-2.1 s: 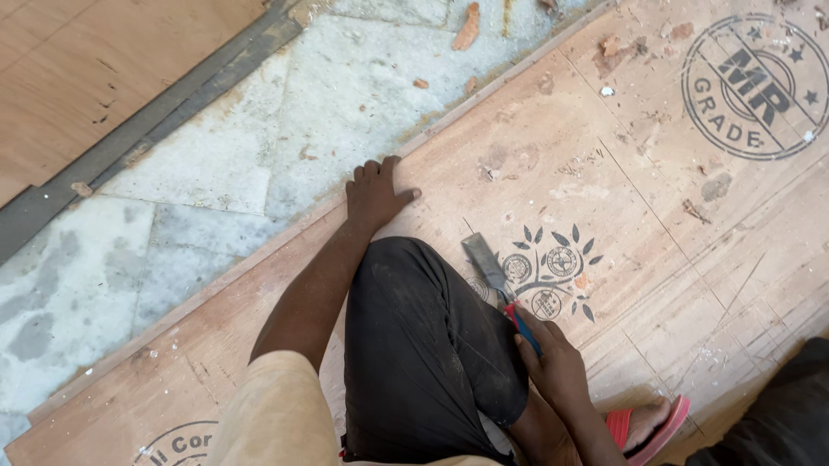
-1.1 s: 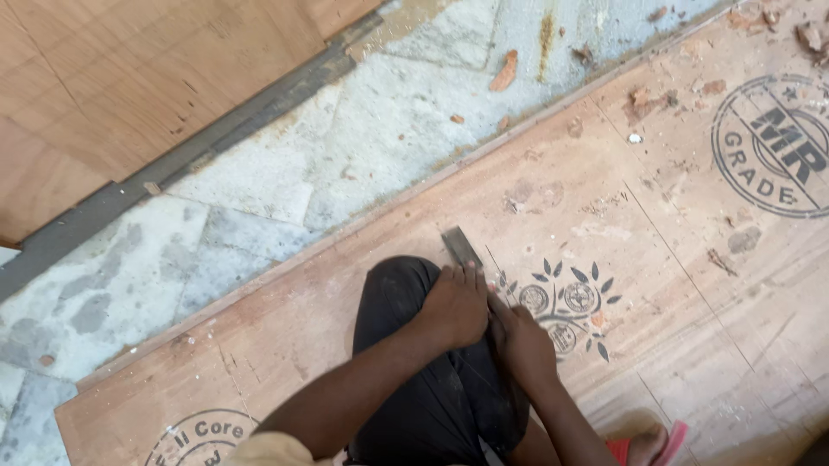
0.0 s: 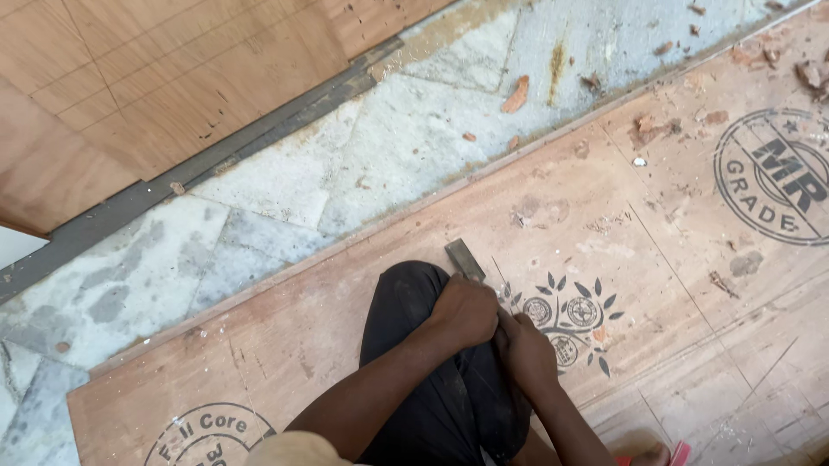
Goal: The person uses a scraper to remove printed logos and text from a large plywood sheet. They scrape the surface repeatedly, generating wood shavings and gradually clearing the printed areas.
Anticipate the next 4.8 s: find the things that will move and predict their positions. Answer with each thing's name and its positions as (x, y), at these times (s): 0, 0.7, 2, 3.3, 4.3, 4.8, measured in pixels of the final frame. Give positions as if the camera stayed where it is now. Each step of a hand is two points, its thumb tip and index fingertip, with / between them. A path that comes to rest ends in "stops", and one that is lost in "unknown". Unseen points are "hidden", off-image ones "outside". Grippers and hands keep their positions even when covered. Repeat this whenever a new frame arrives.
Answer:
chisel scraper with red and blue handle: (491, 298) (489, 297) (507, 296) (523, 353) outside outside
left hand: (486, 313)/(478, 310) (483, 307)/(480, 300) (496, 316)/(506, 294) (504, 345)/(504, 329) (507, 369)/(512, 350) outside
right hand: (499, 331)/(496, 304) (491, 321)/(492, 301) (504, 327)/(511, 302) (515, 383)/(503, 387) outside outside

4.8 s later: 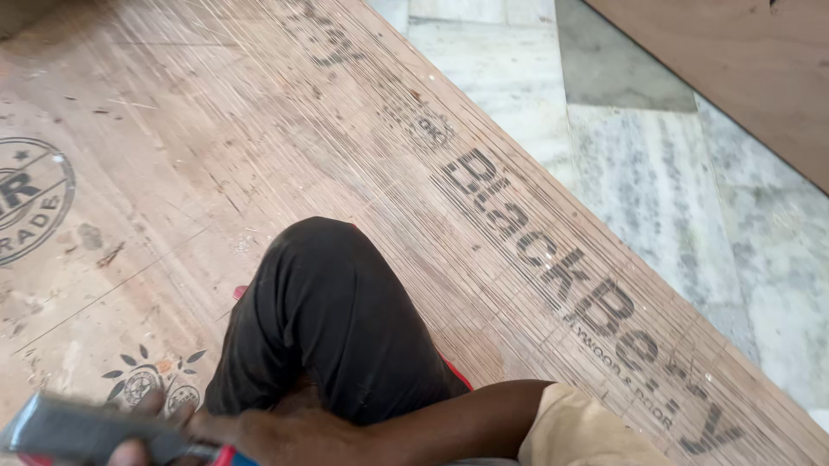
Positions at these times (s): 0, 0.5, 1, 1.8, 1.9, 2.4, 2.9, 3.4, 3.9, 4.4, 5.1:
chisel scraper with red and blue handle: (194, 449) (435, 211) (514, 255) (529, 243) (528, 238) (533, 233) (536, 242) (536, 241) (530, 244) (526, 241) (520, 231)
left hand: (123, 401)/(115, 378) (418, 168)/(423, 159) (451, 289)/(446, 279) (463, 298)/(472, 270) (466, 298)/(480, 268) (461, 295)/(472, 267) (460, 289)/(469, 263) (458, 288)/(463, 261) (460, 287)/(463, 259) (459, 291)/(461, 263) (490, 260)/(497, 252)
right hand: outside/(208, 426) (435, 259)/(456, 211) (502, 289)/(525, 273) (521, 262)/(536, 239) (518, 260)/(534, 237) (520, 260)/(535, 242) (527, 264)/(543, 243) (528, 261)/(540, 242) (521, 263)/(536, 244) (512, 262)/(527, 242) (498, 248)/(532, 228)

